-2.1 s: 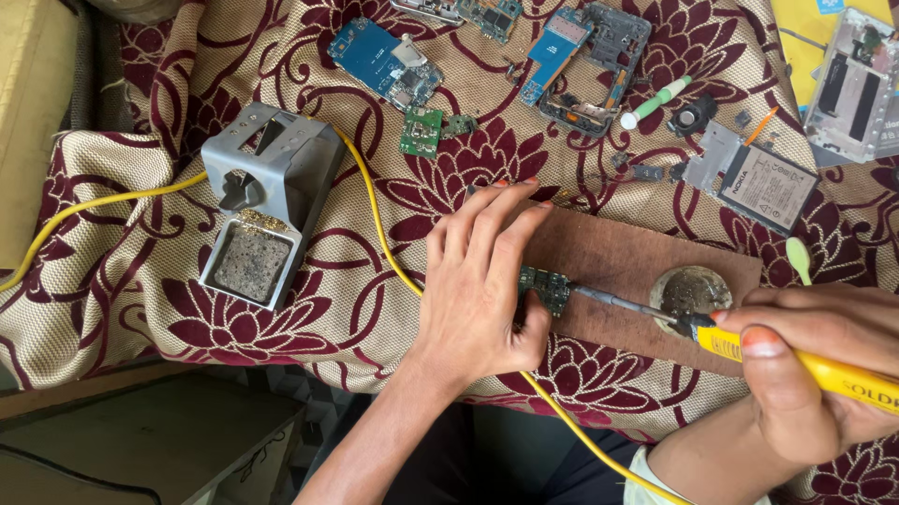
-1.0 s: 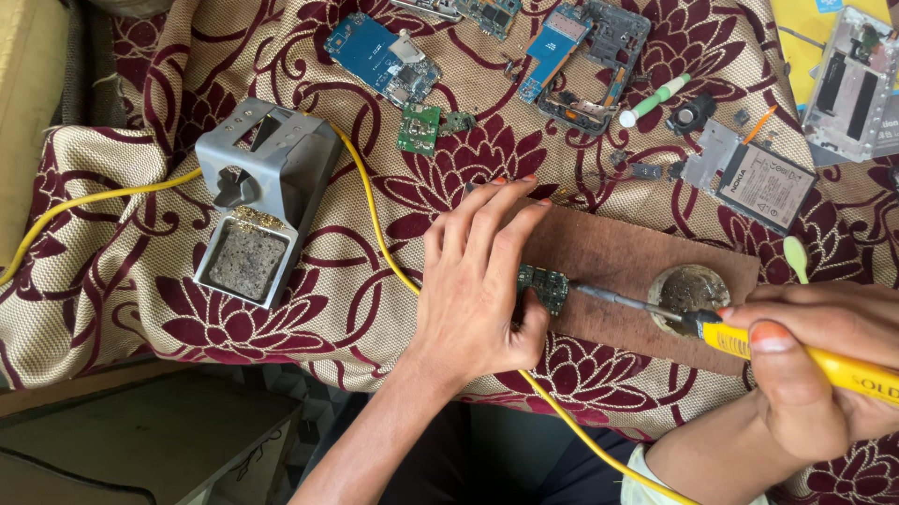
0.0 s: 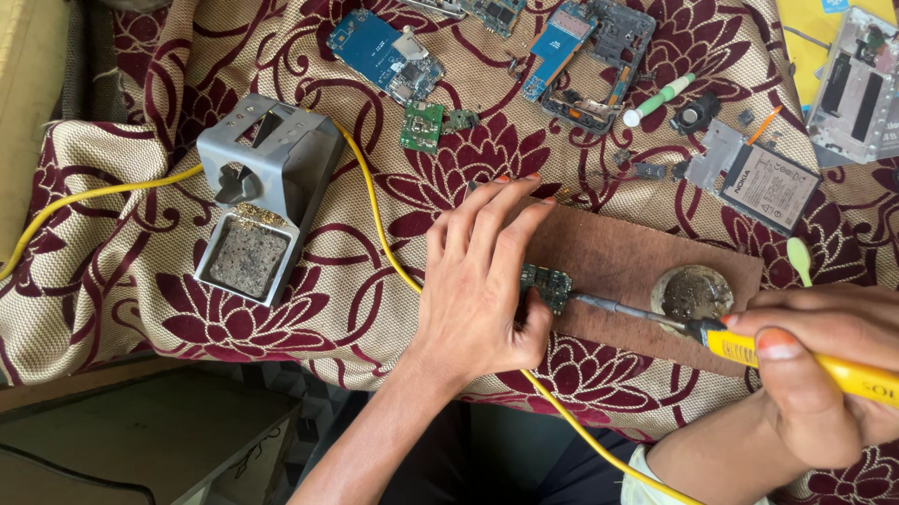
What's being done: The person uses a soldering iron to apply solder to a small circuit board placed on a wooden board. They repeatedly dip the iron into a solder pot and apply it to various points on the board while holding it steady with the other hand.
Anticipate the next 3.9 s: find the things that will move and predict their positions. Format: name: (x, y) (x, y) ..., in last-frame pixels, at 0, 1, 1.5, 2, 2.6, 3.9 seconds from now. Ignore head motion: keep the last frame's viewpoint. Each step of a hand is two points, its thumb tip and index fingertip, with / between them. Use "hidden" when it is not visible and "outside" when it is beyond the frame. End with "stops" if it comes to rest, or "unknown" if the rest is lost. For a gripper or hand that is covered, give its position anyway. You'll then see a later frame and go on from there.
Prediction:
yellow soldering iron: (732, 346) (735, 331) (727, 328) (718, 330) (718, 330) (726, 337)
right hand: (782, 334)/(759, 308) (779, 322)/(761, 296) (776, 320)/(760, 297) (764, 318)/(748, 299) (761, 315)/(747, 296) (770, 332)/(749, 307)

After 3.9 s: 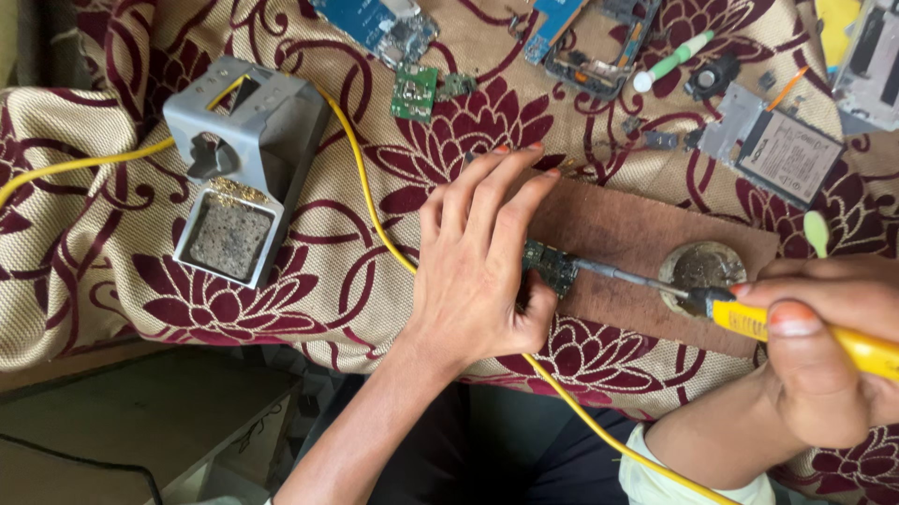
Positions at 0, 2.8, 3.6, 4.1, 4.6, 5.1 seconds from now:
yellow soldering iron: (740, 318) (734, 282) (709, 285) (728, 288) (711, 290) (702, 284)
right hand: (789, 314)/(766, 287) (757, 282)/(725, 276) (759, 282)/(733, 272) (773, 280)/(745, 269) (765, 277)/(739, 268) (758, 284)/(731, 272)

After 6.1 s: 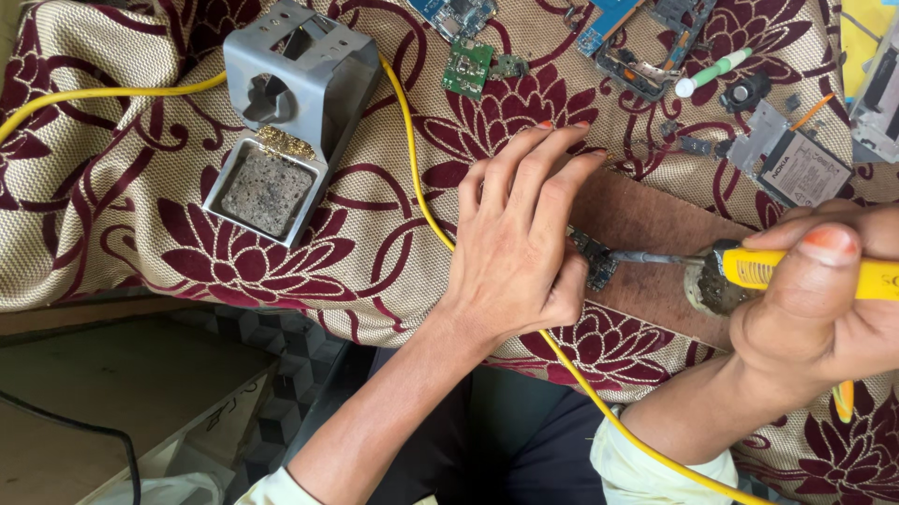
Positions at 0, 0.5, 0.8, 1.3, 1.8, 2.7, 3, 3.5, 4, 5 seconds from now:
left hand: (563, 264)/(591, 153) (564, 264)/(590, 153) (563, 265)/(590, 152) (563, 263)/(590, 152) (561, 265)/(589, 153) (559, 271)/(597, 158) (559, 273)/(598, 157) (564, 276)/(604, 161) stops
right hand: (827, 274)/(773, 272) (825, 274)/(769, 270) (830, 278)/(773, 273) (829, 280)/(772, 275) (838, 283)/(776, 276) (855, 278)/(788, 275) (860, 282)/(789, 277) (860, 277)/(794, 274) (867, 281)/(798, 280) (875, 285)/(802, 282)

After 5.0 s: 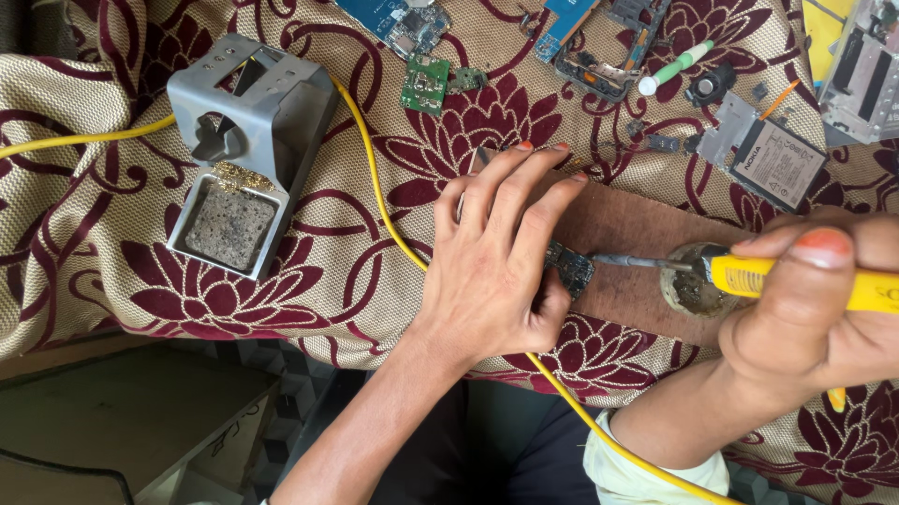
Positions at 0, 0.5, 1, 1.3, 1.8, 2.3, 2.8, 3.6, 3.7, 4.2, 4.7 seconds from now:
yellow soldering iron: (742, 276) (735, 276) (735, 274) (734, 277) (739, 277) (737, 279) (740, 280) outside outside (843, 500) (867, 502)
small dark circuit board: (565, 268) (568, 266) (566, 265) (565, 265) (564, 262) (563, 261) (577, 259) (810, 466) stops
left hand: (541, 288)/(569, 177) (541, 286)/(570, 175) (542, 287)/(570, 179) (542, 287)/(570, 176) (543, 286)/(570, 176) (542, 285)/(572, 174) (540, 285)/(569, 175) (506, 328)/(507, 233) (501, 320)/(502, 226) (520, 268)/(535, 196) (513, 261)/(524, 169)
right hand: (845, 290)/(778, 283) (850, 296)/(782, 288) (853, 296)/(782, 287) (852, 295)/(781, 289) (857, 298)/(784, 291) (854, 299)/(784, 292) (862, 306)/(785, 296) outside outside outside/(865, 503) outside

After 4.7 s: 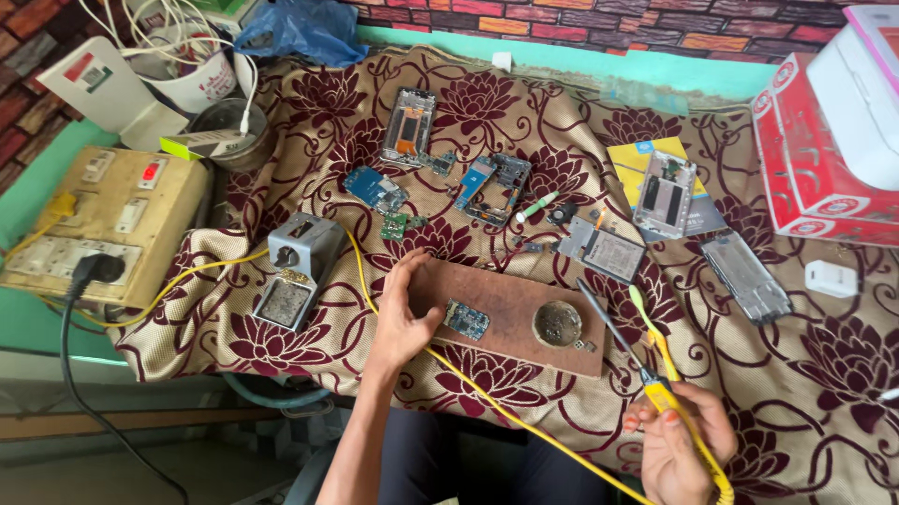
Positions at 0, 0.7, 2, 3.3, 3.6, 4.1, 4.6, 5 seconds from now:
yellow soldering iron: (660, 396) (700, 331) (661, 318) (661, 317) (641, 316) (668, 323) (604, 300) (570, 315)
small dark circuit board: (466, 320) (466, 320) (466, 320) (466, 320) (466, 320) (466, 320) (459, 301) (459, 303)
left hand: (433, 312)/(426, 258) (451, 309)/(446, 250) (452, 335)/(465, 332) (404, 490)/(408, 477) (407, 464)/(409, 450) (450, 310)/(427, 272) (461, 328)/(434, 280) (454, 324)/(435, 284)
right hand: (675, 417)/(678, 386) (716, 354)/(714, 335) (676, 324)/(674, 313) (681, 329)/(672, 309) (651, 323)/(647, 310) (676, 345)/(684, 316) (616, 312)/(615, 290) (576, 318)/(576, 305)

